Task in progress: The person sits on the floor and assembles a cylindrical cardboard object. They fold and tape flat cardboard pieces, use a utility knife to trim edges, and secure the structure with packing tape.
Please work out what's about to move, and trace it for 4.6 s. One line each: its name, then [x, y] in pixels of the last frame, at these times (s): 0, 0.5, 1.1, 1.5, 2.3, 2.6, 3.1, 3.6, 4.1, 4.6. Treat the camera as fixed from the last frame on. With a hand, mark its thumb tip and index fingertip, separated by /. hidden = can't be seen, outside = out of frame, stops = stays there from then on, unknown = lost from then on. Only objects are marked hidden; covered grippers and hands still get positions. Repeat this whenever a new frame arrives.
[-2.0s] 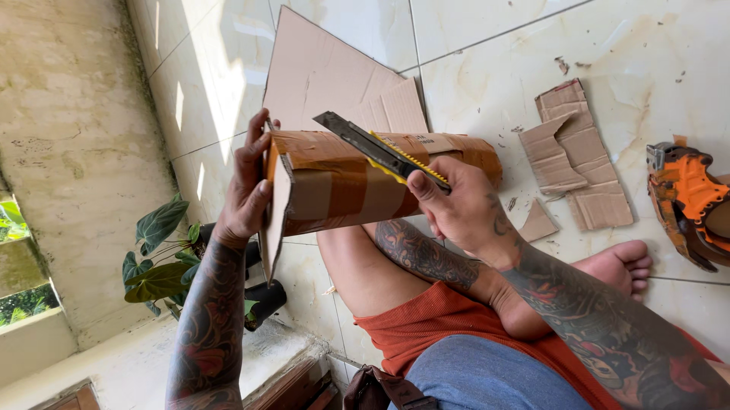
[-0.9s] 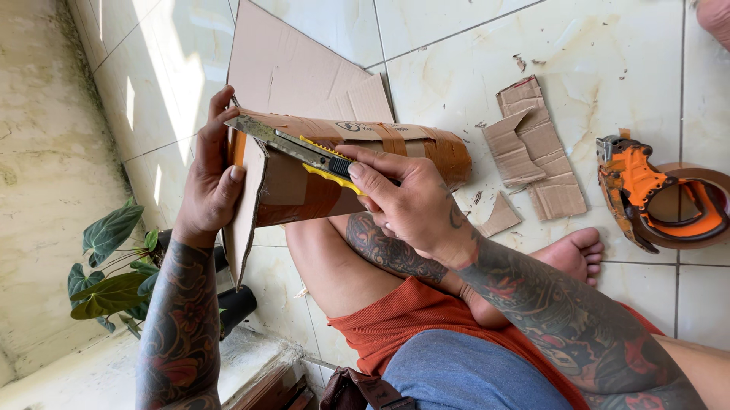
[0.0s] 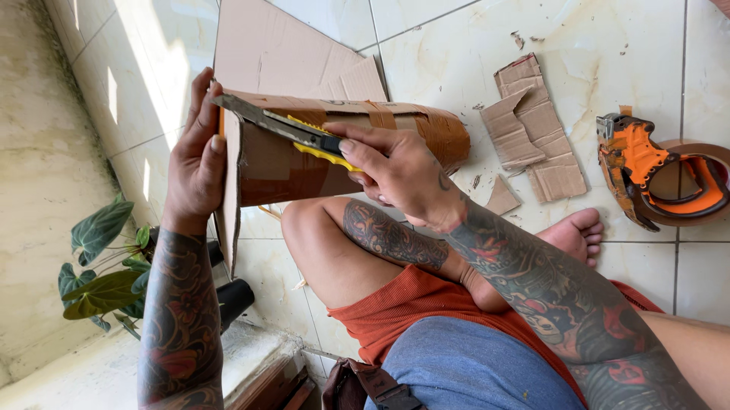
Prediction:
taped cardboard tube: [331, 150] [334, 138] [346, 135] [342, 129] [358, 159] [358, 162] [363, 158] [371, 156] [375, 151] [373, 147]
yellow utility knife: [302, 134] [318, 123] [322, 116] [360, 115] [394, 119] [396, 123] [386, 113] [408, 119] [409, 98] [409, 119]
notched cardboard offcut: [229, 211] [231, 197] [236, 197] [255, 186] [280, 188] [278, 190] [285, 187] [293, 182] [298, 166] [299, 163]
left hand: [225, 137]/[220, 84] [226, 111]/[221, 61] [240, 100]/[236, 50] [257, 92]/[251, 37] [289, 94]/[284, 29] [295, 86]/[292, 17] [298, 81]/[297, 15] [305, 71]/[305, 8] [309, 55]/outside [307, 50]/outside
right hand: [352, 151]/[331, 135] [359, 136]/[335, 117] [366, 136]/[352, 107] [394, 134]/[383, 102] [415, 124]/[397, 89] [413, 126]/[399, 87] [422, 138]/[411, 95] [446, 140]/[437, 102] [450, 137]/[443, 99] [445, 147]/[439, 109]

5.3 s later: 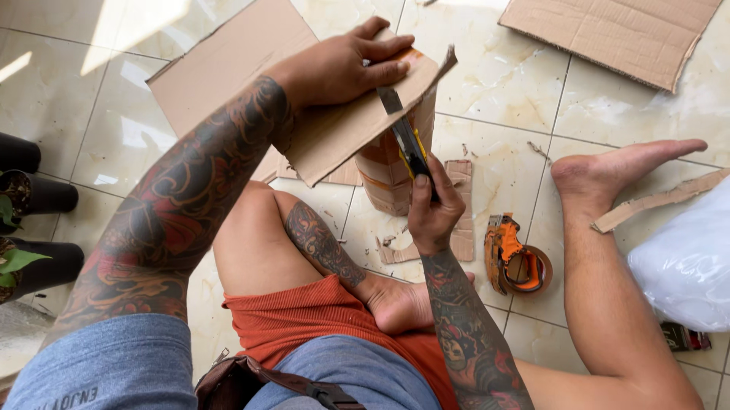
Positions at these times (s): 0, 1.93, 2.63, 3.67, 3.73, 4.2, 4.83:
taped cardboard tube: [391, 154] [392, 193] [355, 174] [363, 176] [365, 174] [370, 173] [378, 182]
yellow utility knife: [411, 146] [436, 171] [403, 143] [432, 158] [433, 156] [438, 154] [476, 173]
notched cardboard offcut: [331, 137] [379, 140] [355, 90] [369, 97] [371, 93] [395, 92] [440, 109]
left hand: [405, 70]/[412, 38] [454, 39]/[433, 42] [402, 49]/[390, 53] [382, 124]/[369, 66] [385, 124]/[372, 68] [391, 124]/[382, 71] [404, 132]/[393, 70]
right hand: [421, 178]/[430, 152] [439, 174]/[438, 143] [410, 137]/[402, 123] [439, 148]/[430, 136] [440, 149]/[432, 137] [449, 145]/[439, 135] [489, 169]/[472, 159]

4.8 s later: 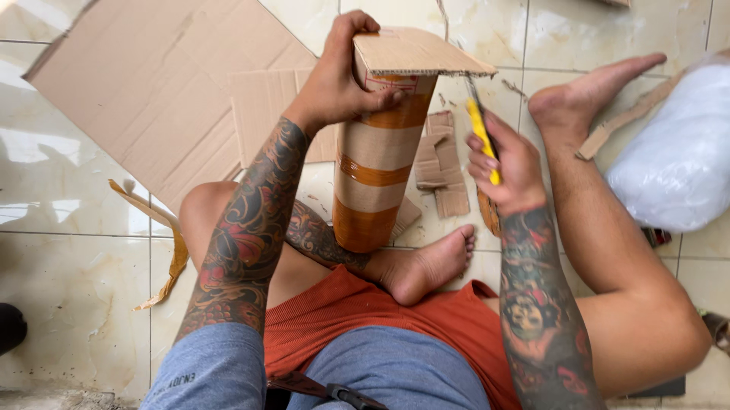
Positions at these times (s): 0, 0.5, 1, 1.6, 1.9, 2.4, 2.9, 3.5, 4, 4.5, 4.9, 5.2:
taped cardboard tube: [379, 154] [391, 159] [402, 171] [406, 168] [404, 169] [405, 171] [402, 168] stops
yellow utility knife: [479, 123] [471, 125] [460, 127] [605, 82] [610, 96] [632, 122] [440, 113] [441, 111] [446, 110] [446, 109] [453, 119] [451, 116]
notched cardboard offcut: [439, 57] [483, 60] [501, 86] [500, 85] [497, 89] [504, 90] [505, 87] [505, 86] [507, 89] [494, 89] stops
left hand: [399, 91]/[377, 16] [432, 98]/[399, 22] [431, 128]/[429, 36] [447, 120]/[414, 31] [449, 125]/[431, 32] [446, 119]/[432, 54] [451, 120]/[428, 49] [452, 121]/[424, 49] [450, 117]/[428, 52] [446, 113]/[427, 53] [437, 112]/[426, 55] [432, 110]/[421, 55]
right hand: [493, 117]/[472, 109] [467, 117]/[460, 118] [458, 167]/[479, 135] [525, 90]/[605, 87] [535, 91]/[614, 91] [551, 124]/[648, 115] [445, 160]/[447, 112] [448, 159]/[447, 109] [451, 158]/[455, 106] [451, 150]/[457, 104] [457, 159]/[463, 109] [456, 162]/[464, 109]

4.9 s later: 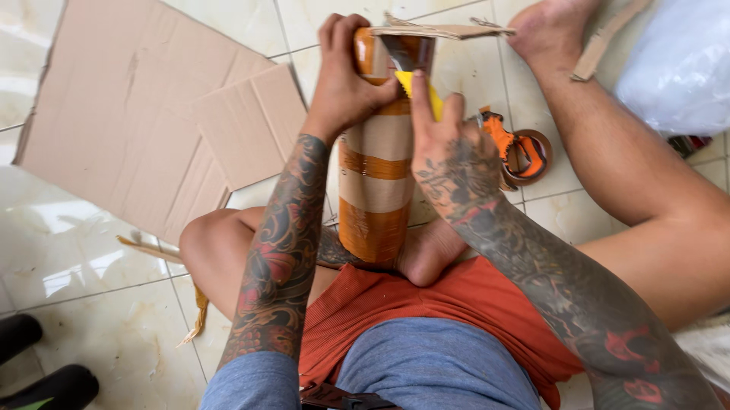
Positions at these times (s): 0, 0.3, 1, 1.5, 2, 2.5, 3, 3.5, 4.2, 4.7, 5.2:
yellow utility knife: [411, 82] [409, 78] [416, 81] [419, 68] [421, 81] [422, 67] [423, 79] [424, 84] [432, 81] [433, 80] [451, 83]
notched cardboard offcut: [454, 31] [453, 33] [450, 37] [448, 32] [442, 37] [438, 27] [445, 36] [441, 41] [439, 43] [445, 35] [446, 38]
left hand: [400, 77]/[367, 18] [393, 77]/[362, 19] [393, 79]/[359, 20] [389, 81]/[354, 23] [384, 83]/[352, 24] [383, 82]/[349, 23] [391, 82]/[370, 21] [394, 77]/[375, 33] [387, 81]/[371, 35] [390, 79]/[371, 36] [392, 77]/[368, 32]
right hand: [428, 123]/[418, 67] [429, 127]/[420, 66] [429, 127]/[428, 67] [431, 118]/[433, 60] [429, 122]/[438, 69] [427, 114]/[438, 61] [427, 121]/[437, 73] [427, 124]/[440, 74] [433, 117]/[446, 68] [435, 109]/[446, 63] [448, 106]/[450, 60]

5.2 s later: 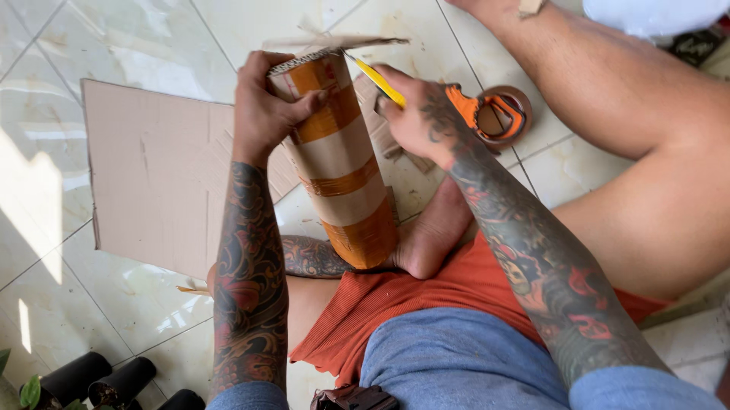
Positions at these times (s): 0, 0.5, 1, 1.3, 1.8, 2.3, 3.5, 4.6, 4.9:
taped cardboard tube: [336, 164] [332, 167] [302, 205] [320, 206] [332, 217] [325, 220] [327, 221] [233, 287] [237, 255]
yellow utility knife: [378, 80] [407, 70] [333, 123] [352, 149] [366, 190] [367, 198] [417, 153] [354, 179] [364, 134]
left hand: [323, 94]/[289, 62] [314, 114]/[277, 66] [266, 189]/[228, 140] [296, 192]/[249, 77] [306, 208]/[274, 87] [312, 210]/[276, 93] [313, 229]/[284, 105] [290, 345]/[157, 225] [287, 335]/[240, 221]
right hand: [382, 102]/[368, 59] [401, 90]/[402, 52] [336, 144]/[337, 125] [349, 165]/[357, 133] [389, 210]/[384, 184] [388, 217]/[374, 196] [406, 163]/[420, 123] [361, 206]/[353, 182] [363, 150]/[348, 133]

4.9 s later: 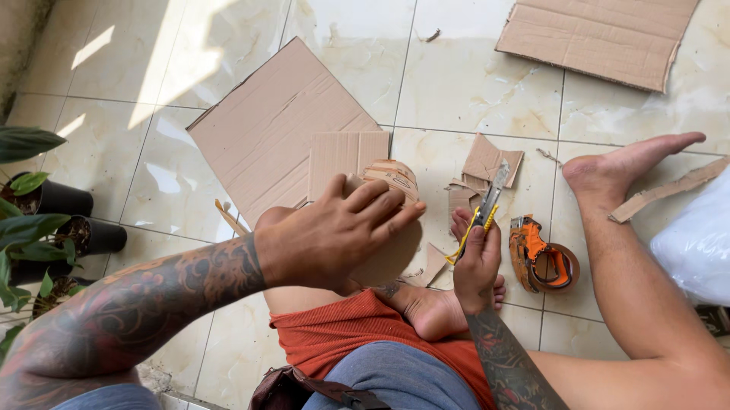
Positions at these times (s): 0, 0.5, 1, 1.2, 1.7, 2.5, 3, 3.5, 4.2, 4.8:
taped cardboard tube: [386, 216] [380, 201] [379, 200] [369, 199] [371, 189] [419, 147] [418, 161] [417, 172] [406, 180] [400, 183]
yellow utility knife: [484, 213] [421, 208] [420, 217] [387, 253] [420, 210] [451, 151] [481, 162] [444, 171] [444, 174] [439, 177]
left hand: [355, 292]/[417, 200] [310, 244]/[384, 190] [322, 267]/[365, 202] [353, 264]/[340, 206] [310, 192]/[327, 181] [422, 101]/[410, 71] [409, 124]/[433, 98] [412, 125]/[423, 101] [394, 151]/[394, 109] [393, 160]/[388, 116]
right hand: [477, 222]/[470, 205] [421, 216]/[410, 204] [418, 228]/[407, 220] [395, 256]/[386, 246] [422, 219]/[414, 203] [445, 175]/[469, 145] [479, 167]/[471, 159] [455, 177]/[453, 158] [453, 170]/[450, 151] [447, 176]/[447, 155]

